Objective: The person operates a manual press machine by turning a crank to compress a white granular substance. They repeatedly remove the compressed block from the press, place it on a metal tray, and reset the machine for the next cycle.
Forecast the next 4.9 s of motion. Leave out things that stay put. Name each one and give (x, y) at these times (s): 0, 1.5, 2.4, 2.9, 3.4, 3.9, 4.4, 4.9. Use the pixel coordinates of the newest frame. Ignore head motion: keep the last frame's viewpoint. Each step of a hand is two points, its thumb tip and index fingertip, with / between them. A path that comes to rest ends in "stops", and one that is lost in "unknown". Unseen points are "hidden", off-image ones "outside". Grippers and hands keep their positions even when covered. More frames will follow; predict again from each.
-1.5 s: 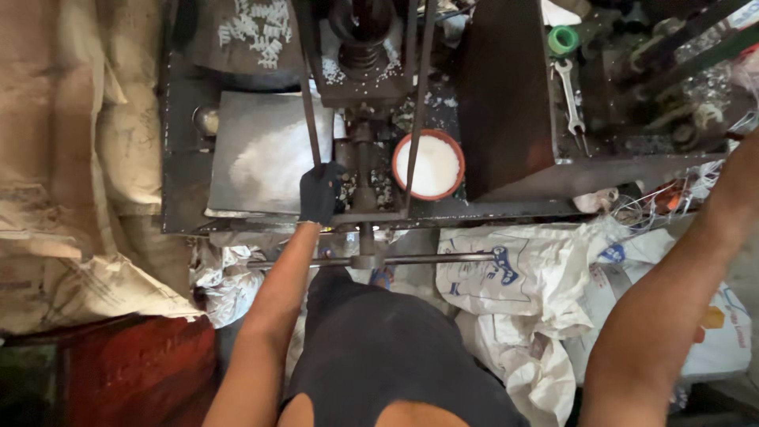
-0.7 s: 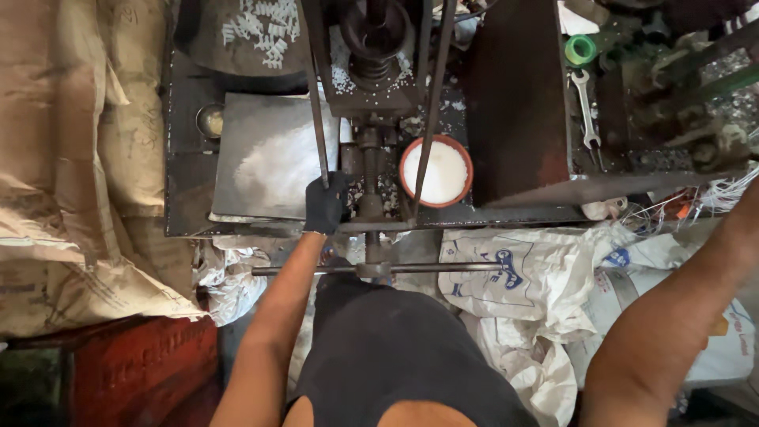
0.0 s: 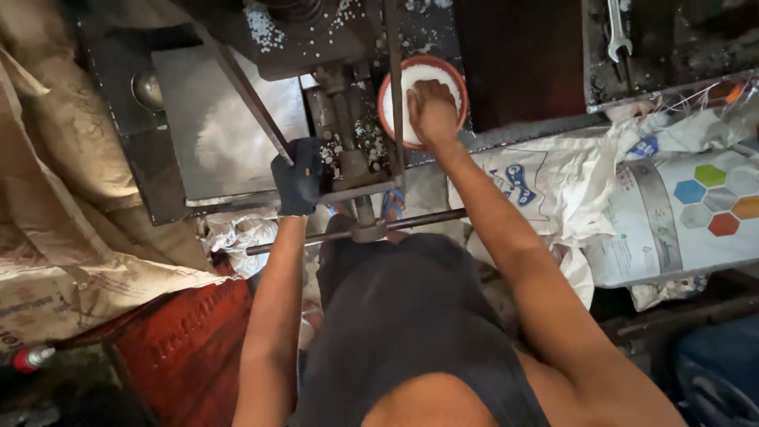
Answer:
left hand: (308, 141)/(319, 145) (321, 145)/(329, 147) (314, 143)/(324, 144) (307, 141)/(315, 142) (295, 243)/(283, 225) (298, 250)/(289, 248) (308, 253)/(308, 245) (226, 188)/(234, 188)
right hand: (411, 94)/(416, 87) outside (434, 40)/(423, 56) (430, 123)/(418, 114) (516, 171)/(505, 184) (530, 179)/(517, 192) (305, 290)/(300, 294) (240, 247)/(245, 241)

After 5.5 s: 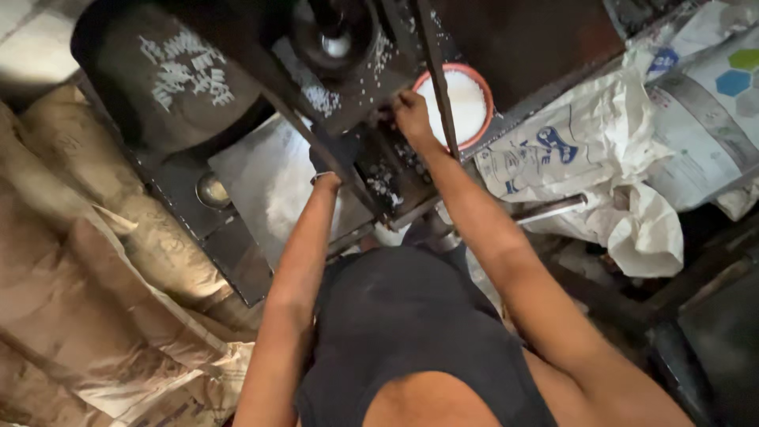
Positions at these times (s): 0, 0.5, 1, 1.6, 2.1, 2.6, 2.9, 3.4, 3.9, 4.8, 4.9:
steel mold block with pins: hidden (334, 119) (284, 194) (282, 192) (282, 192) (284, 191) (285, 190) (308, 203) (316, 200) (281, 199) (280, 205)
flat steel mold plate: hidden hidden (293, 199) (311, 213) (326, 169) hidden hidden hidden hidden hidden hidden
left hand: (359, 138)/(338, 126) (341, 133)/(318, 115) (287, 214)/(260, 204) (299, 261)/(289, 239) (335, 169)/(325, 159) (351, 123)/(345, 118) (300, 208)/(273, 170) (293, 185)/(303, 179) (330, 219)/(300, 166) (268, 190)/(257, 176) (257, 183)/(257, 178)
right hand: (392, 97)/(387, 101) (396, 107)/(398, 106) (332, 229)/(333, 219) (300, 230)/(314, 181) (383, 183)/(384, 178) (407, 167)/(410, 163) (396, 174)/(399, 170) (402, 172)/(406, 167) (401, 170)/(405, 166) (326, 221)/(327, 220) (303, 214)/(308, 216)

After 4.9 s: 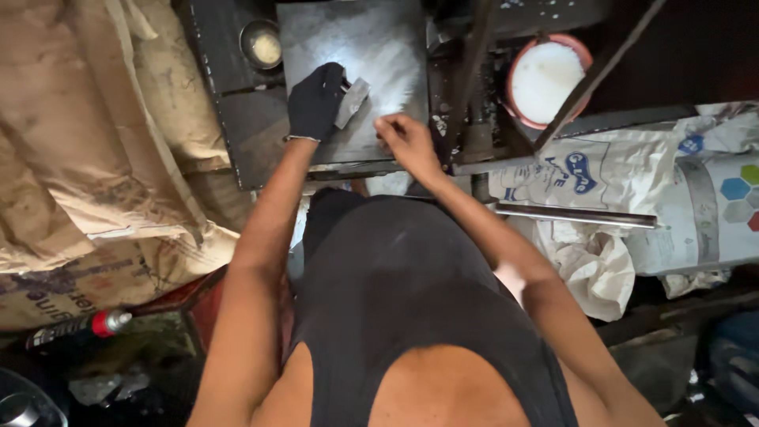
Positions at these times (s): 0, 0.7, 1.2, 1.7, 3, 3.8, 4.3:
steel mold block with pins: (349, 102) (349, 95) (351, 101) (338, 99) (346, 107) (351, 87) (420, 33)
flat steel mold plate: hidden hidden hidden hidden (377, 116) (358, 95) (424, 39)
left hand: (338, 67)/(334, 61) (324, 74)/(327, 68) (357, 138)/(319, 96) (349, 113)/(327, 103) (373, 141)/(360, 123) (357, 112)/(332, 82) (417, 56)/(402, 14)
right hand: (377, 122)/(375, 126) (384, 126)/(379, 129) (375, 8)/outside (352, 82)/(335, 75) (409, 151)/(411, 131) (405, 136)/(401, 131) (484, 111)/(489, 108)

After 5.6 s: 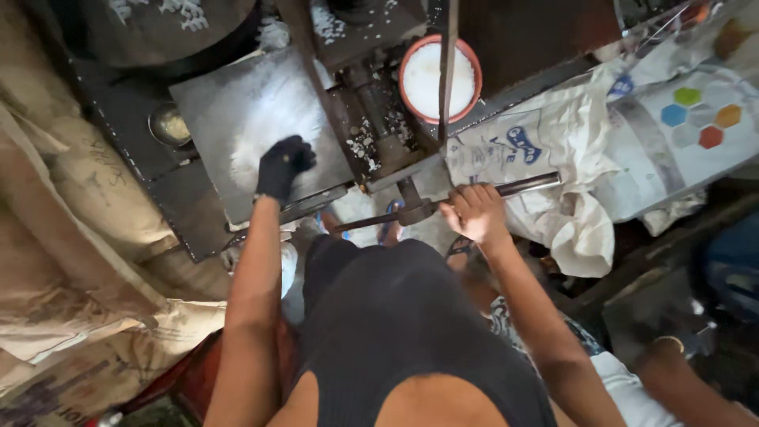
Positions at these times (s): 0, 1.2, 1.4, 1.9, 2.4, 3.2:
metal crank handle bar: (415, 211) (407, 213) (419, 213) (441, 208) stops
left hand: (293, 144)/(299, 137) (335, 253)/(330, 249) (344, 243)/(342, 230) (380, 119)/(386, 116) (382, 123)/(391, 125) (386, 128)/(396, 130)
right hand: (448, 195)/(455, 195) (554, 131)/(526, 151) (559, 129)/(530, 150) (658, 78)/(659, 70) unknown

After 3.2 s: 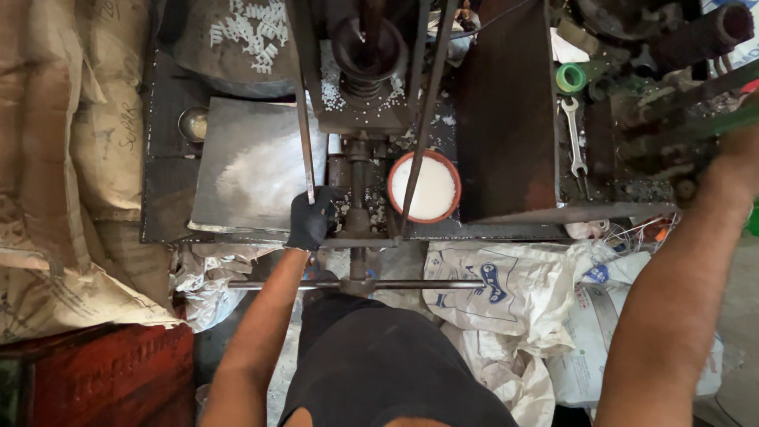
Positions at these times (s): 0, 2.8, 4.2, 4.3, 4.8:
metal crank handle bar: (357, 285) (358, 283) (369, 300) (374, 302) (376, 290)
left hand: (329, 190)/(339, 195) (278, 292)/(260, 282) (281, 245)/(294, 239) (255, 217)/(266, 214) (292, 203)/(295, 198)
right hand: (724, 84)/(740, 79) (679, 223)/(708, 221) (231, 287)/(234, 285) (243, 281)/(250, 279) (368, 178)/(364, 184)

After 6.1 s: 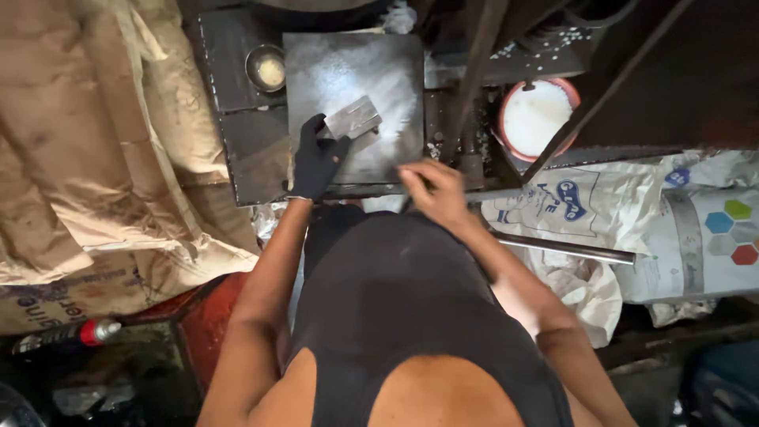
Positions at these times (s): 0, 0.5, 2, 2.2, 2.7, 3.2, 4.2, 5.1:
steel mold block with pins: (351, 117) (340, 116) (340, 116) (342, 122) (347, 138) (353, 152) (339, 141) (357, 132)
left hand: (345, 142)/(319, 117) (307, 178)/(306, 171) (428, 78)/(420, 76) (406, 75)/(398, 66) (365, 164)/(345, 113) (364, 152)/(363, 123) (318, 124)/(329, 107) (334, 115)/(337, 105)
right hand: (410, 174)/(409, 165) (333, 148)/(374, 99) (484, 140)/(487, 141) (483, 146)/(484, 145) (489, 143)/(493, 152) (474, 147)/(479, 165) (420, 168)/(421, 164) (390, 161)/(385, 165)

